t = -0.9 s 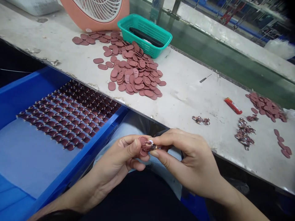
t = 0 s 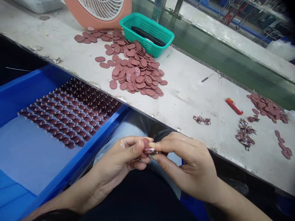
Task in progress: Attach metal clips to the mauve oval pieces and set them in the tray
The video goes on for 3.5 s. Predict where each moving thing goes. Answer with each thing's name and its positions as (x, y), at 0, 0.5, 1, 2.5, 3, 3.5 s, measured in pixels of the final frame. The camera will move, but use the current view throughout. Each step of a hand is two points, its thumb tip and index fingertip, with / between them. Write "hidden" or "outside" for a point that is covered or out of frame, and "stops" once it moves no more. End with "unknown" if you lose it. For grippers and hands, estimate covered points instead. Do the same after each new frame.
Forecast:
mauve oval piece: (145, 146) (143, 149) (140, 152) (128, 147) (131, 144) (122, 122)
metal clip: (151, 151) (151, 154) (148, 154) (138, 148) (139, 146) (127, 132)
left hand: (149, 141)/(151, 146) (146, 142)/(149, 150) (145, 144)/(149, 149) (135, 140)/(141, 145) (136, 139)/(143, 141) (134, 138)/(125, 136)
right hand: (157, 152)/(151, 150) (155, 157)/(149, 151) (152, 159)/(147, 151) (144, 152)/(137, 142) (142, 150)/(137, 144) (136, 138)/(129, 130)

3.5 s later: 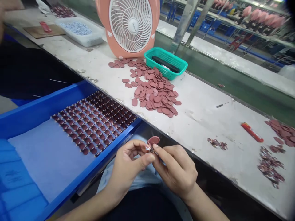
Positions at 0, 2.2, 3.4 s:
mauve oval piece: (153, 141) hidden (90, 157)
translucent glue bottle: (206, 112) (206, 112) (194, 156)
right hand: (157, 155)/(154, 148) (194, 115)/(214, 105) (172, 164)/(177, 152)

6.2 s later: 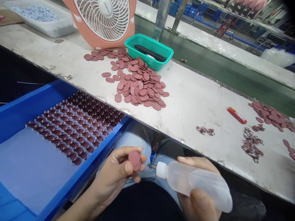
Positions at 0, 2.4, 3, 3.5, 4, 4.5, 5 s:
mauve oval piece: (135, 160) hidden (158, 169) (157, 166) (156, 164) (157, 171) (165, 198)
metal clip: (183, 61) (225, 139) (184, 178) (178, 175) (175, 174) (178, 189) hidden
translucent glue bottle: (194, 182) (187, 103) stops
right hand: (189, 191)/(180, 161) (195, 144)/(192, 137) (168, 175)/(168, 168) (167, 174)/(167, 169) (166, 173)/(166, 168) (168, 182)/(166, 182) (179, 212)/outside

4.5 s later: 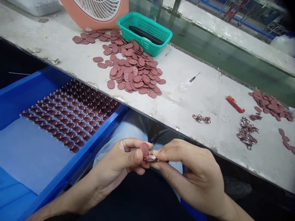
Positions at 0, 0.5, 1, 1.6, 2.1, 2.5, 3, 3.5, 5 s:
mauve oval piece: (145, 153) (150, 176) (153, 162) (147, 147) (141, 148) (137, 165) (133, 161) (140, 129) (73, 156)
metal clip: (151, 158) (157, 190) (161, 171) (153, 153) (146, 152) (144, 184) (138, 177) (137, 137) hidden
left hand: (147, 151)/(150, 150) (157, 186)/(155, 176) (157, 161)/(156, 162) (151, 147)/(150, 150) (140, 146)/(146, 151) (138, 180)/(145, 158) (134, 172)/(143, 155) (134, 143)/(127, 138) (75, 155)/(79, 156)
right hand: (155, 162)/(152, 162) (164, 189)/(158, 198) (166, 173)/(165, 177) (156, 157)/(155, 155) (151, 156)/(145, 146) (154, 179)/(144, 171) (147, 177)/(140, 169) (145, 140)/(141, 135) (133, 139)/(126, 140)

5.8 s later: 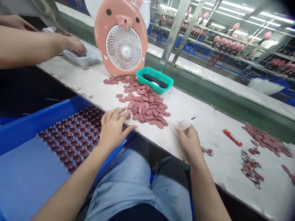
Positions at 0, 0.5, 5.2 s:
translucent glue bottle: (184, 126) (168, 150) (181, 130)
left hand: (135, 125)/(132, 113) (141, 150)/(146, 148) unknown
right hand: (175, 126)/(180, 123) (154, 155)/(159, 151) (208, 96)/(209, 93)

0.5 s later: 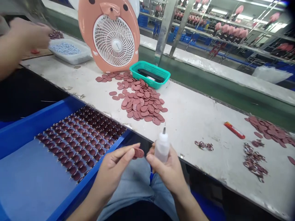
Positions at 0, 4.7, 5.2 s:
translucent glue bottle: (162, 149) (177, 126) (177, 126)
metal clip: hidden (211, 84) (218, 86)
right hand: (147, 155)/(153, 149) (207, 88)/(208, 85) (213, 86)/(215, 84)

